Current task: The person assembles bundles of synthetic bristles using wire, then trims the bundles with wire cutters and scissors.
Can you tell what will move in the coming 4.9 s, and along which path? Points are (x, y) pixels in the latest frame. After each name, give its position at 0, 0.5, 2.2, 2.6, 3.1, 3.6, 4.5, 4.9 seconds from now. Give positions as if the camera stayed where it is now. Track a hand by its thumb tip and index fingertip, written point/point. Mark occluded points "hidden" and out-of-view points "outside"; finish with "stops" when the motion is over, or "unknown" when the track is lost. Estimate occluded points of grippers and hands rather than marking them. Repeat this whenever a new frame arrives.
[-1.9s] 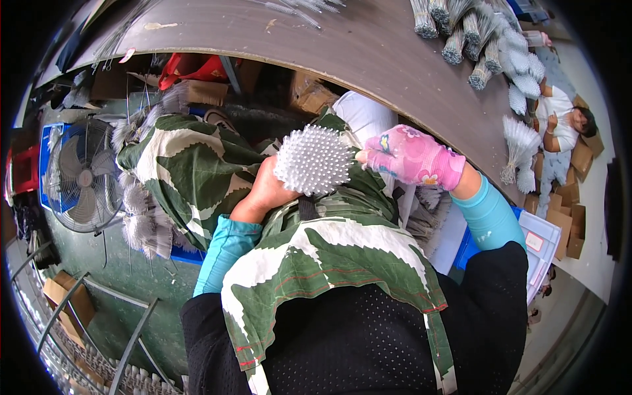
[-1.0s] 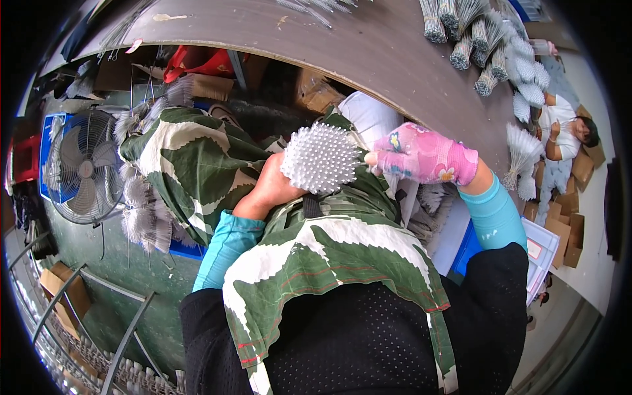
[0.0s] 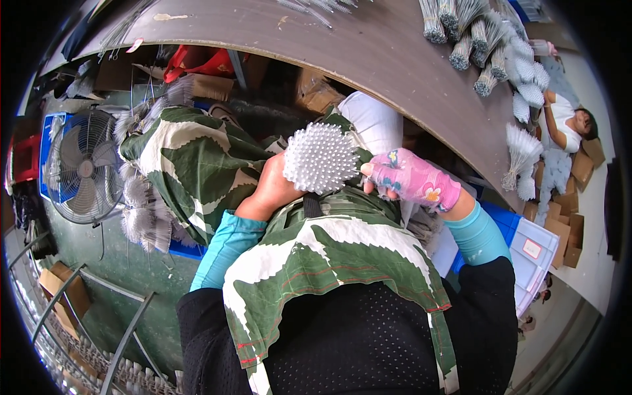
bundle of white bristle wire brushes: (321, 158) (320, 155) (319, 146) (321, 147) (321, 147) (323, 143) (316, 154) (307, 145)
small metal thread snips: (363, 174) (372, 140) (352, 170) (352, 174) (428, 107) (420, 130) (408, 42) (379, 109)
left hand: (321, 174)/(320, 148) (323, 176)/(322, 148) (314, 163)/(315, 148) (320, 165)/(317, 145) (323, 166)/(319, 146) (325, 166)/(318, 142) (314, 168)/(320, 149) (315, 155)/(324, 133)
right hand: (363, 166)/(371, 190) (374, 139)/(366, 156) (354, 177)/(345, 156) (359, 173)/(353, 154) (415, 113)/(401, 108) (413, 121)/(418, 110) (403, 38)/(395, 35) (379, 108)/(366, 101)

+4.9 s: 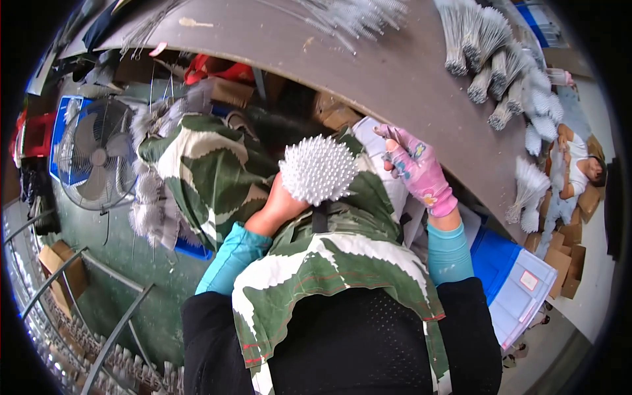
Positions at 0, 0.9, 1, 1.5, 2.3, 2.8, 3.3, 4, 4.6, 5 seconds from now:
bundle of white bristle wire brushes: (318, 170) (317, 168) (319, 169) (326, 171) (334, 175) (334, 173) (332, 171) (332, 170) (343, 190) (343, 194)
small metal thread snips: (389, 144) (371, 183) (370, 186) (365, 192) hidden hidden (375, 187) (355, 147) (399, 173) hidden
left hand: (325, 181)/(335, 160) (320, 184)/(326, 165) (320, 185)/(326, 167) (324, 188)/(328, 169) (330, 193)/(330, 167) (331, 193)/(331, 165) (330, 190)/(329, 164) (338, 201)/(317, 149) (328, 197)/(320, 181) (319, 192)/(322, 173)
right hand: (389, 144)/(378, 134) (381, 179)/(366, 190) (377, 187)/(366, 197) (364, 199)/(368, 201) (358, 206)/(373, 197) (356, 201)/(373, 204) (377, 179)/(375, 197) (350, 154)/(340, 156) (398, 168)/(381, 179) (362, 217)/(363, 230)

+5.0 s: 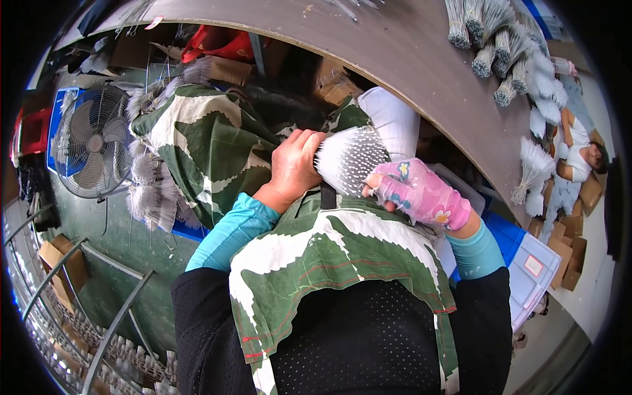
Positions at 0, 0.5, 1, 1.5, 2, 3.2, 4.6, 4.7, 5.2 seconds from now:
right hand: (371, 179)/(371, 195) (371, 178)/(371, 195) (370, 181)/(376, 185) (368, 177)/(372, 196) (375, 173)/(375, 185) (373, 160)/(382, 175) (362, 164)/(386, 182) (361, 163)/(384, 182) (369, 166)/(386, 183)

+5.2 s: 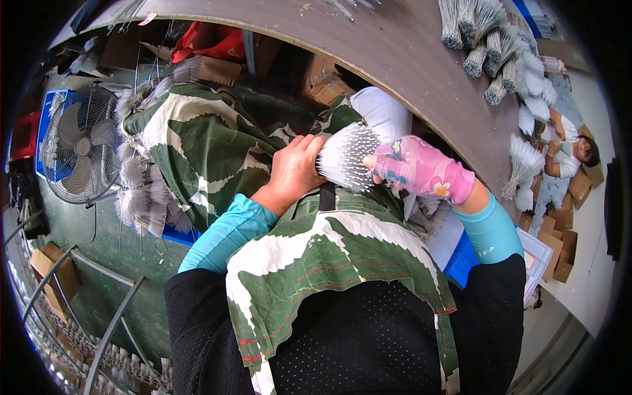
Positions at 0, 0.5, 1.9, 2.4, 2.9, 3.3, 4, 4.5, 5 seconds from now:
bundle of white bristle wire brushes: (347, 157) (345, 154) (341, 146) (338, 151) (336, 141) (329, 140) (325, 139) (321, 149) (328, 162)
small metal thread snips: hidden hidden (388, 102) (330, 121) (365, 106) (363, 114) (370, 120) (370, 131) (379, 140)
left hand: (328, 169)/(329, 141) (327, 168)/(328, 139) (332, 168)/(330, 138) (335, 175)/(339, 135) (320, 169)/(323, 132) (330, 170)/(326, 126) (324, 156)/(322, 139) (326, 159)/(329, 135) (318, 156)/(326, 140)
right hand: (367, 164)/(384, 181) (366, 154)/(378, 169) (378, 116)/(371, 116) (334, 131)/(327, 114) (364, 116)/(360, 108) (360, 122)/(353, 128) (367, 127)/(354, 126) (368, 141)/(357, 140) (392, 139)/(369, 149)

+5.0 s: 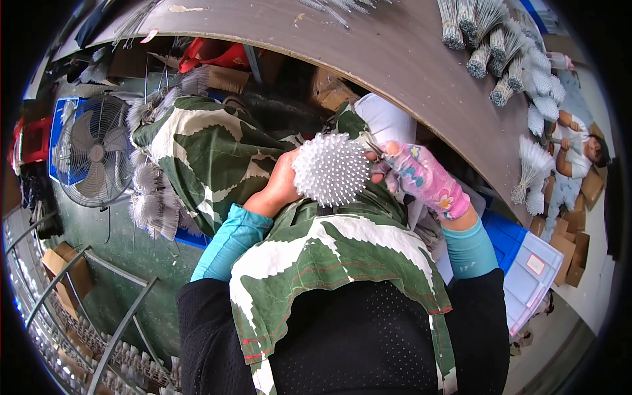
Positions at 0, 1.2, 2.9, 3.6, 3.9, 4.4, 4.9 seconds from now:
bundle of white bristle wire brushes: (331, 170) (342, 173) (329, 85) (314, 130) (313, 133) (316, 135) (318, 139)
small metal thread snips: (376, 149) hidden (381, 99) (357, 129) hidden hidden hidden
left hand: (321, 164)/(329, 148) (329, 174)/(329, 157) (344, 122)/(328, 96) (327, 158)/(316, 122) (323, 164)/(321, 125) (325, 153)/(328, 128) (330, 159)/(329, 133)
right hand: (388, 147)/(368, 158) (364, 154)/(381, 168) (393, 97)/(373, 97) (340, 134)/(337, 124) (337, 140)/(334, 128) (349, 138)/(346, 131) (346, 142)/(342, 132)

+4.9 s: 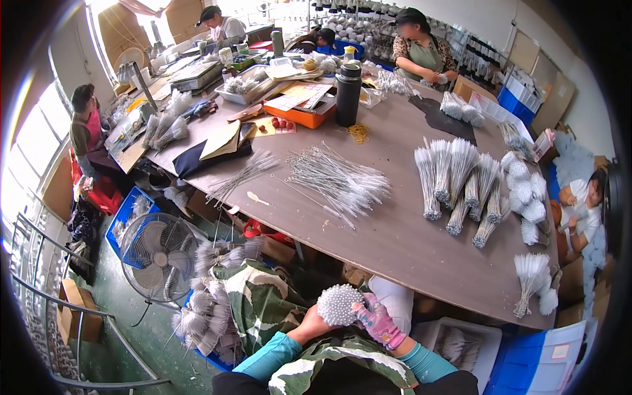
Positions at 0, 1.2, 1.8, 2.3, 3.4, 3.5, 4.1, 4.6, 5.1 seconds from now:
bundle of white bristle wire brushes: (340, 305) (332, 312) (333, 306) (339, 312) (342, 309) (343, 309) (349, 313) (353, 315) (355, 315)
small metal thread snips: hidden hidden (362, 293) (376, 300) (371, 296) (371, 297) (365, 315) hidden hidden
left hand: (347, 319)/(348, 301) (342, 320)/(348, 303) (350, 306)/(348, 300) (340, 318)/(341, 304) (341, 317)/(342, 301) stops
right hand: (354, 305)/(354, 299) (349, 310)/(349, 303) (361, 303)/(359, 293) (380, 296)/(371, 305) (377, 293)/(371, 306) (376, 294)/(370, 306) (368, 310)/(369, 321) (360, 317)/(379, 324) (361, 317)/(378, 324)

